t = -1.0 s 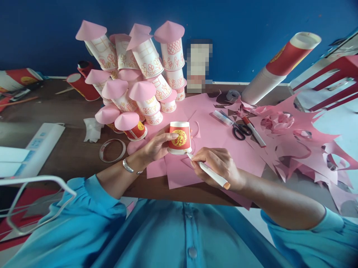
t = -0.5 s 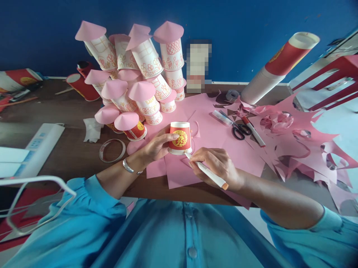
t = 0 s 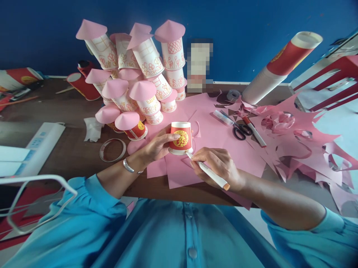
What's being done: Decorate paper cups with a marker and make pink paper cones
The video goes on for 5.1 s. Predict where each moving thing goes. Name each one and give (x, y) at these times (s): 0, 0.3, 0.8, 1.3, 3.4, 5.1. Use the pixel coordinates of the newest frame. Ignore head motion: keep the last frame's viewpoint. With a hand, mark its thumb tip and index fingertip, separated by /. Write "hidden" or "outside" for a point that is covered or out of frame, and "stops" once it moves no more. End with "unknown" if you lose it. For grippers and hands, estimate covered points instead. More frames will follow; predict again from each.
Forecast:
white marker with orange end: (210, 172) (208, 173) (208, 173) (210, 172) (208, 163) (202, 171)
left hand: (179, 136)/(182, 135) (179, 136)/(182, 135) (179, 136)/(186, 131) (181, 137)/(185, 133) (176, 128)/(179, 129) unknown
right hand: (193, 159)/(195, 165) (193, 161)/(194, 166) (191, 162)/(192, 166) (194, 159)/(195, 165) (193, 157)/(192, 153) (188, 161)/(187, 161)

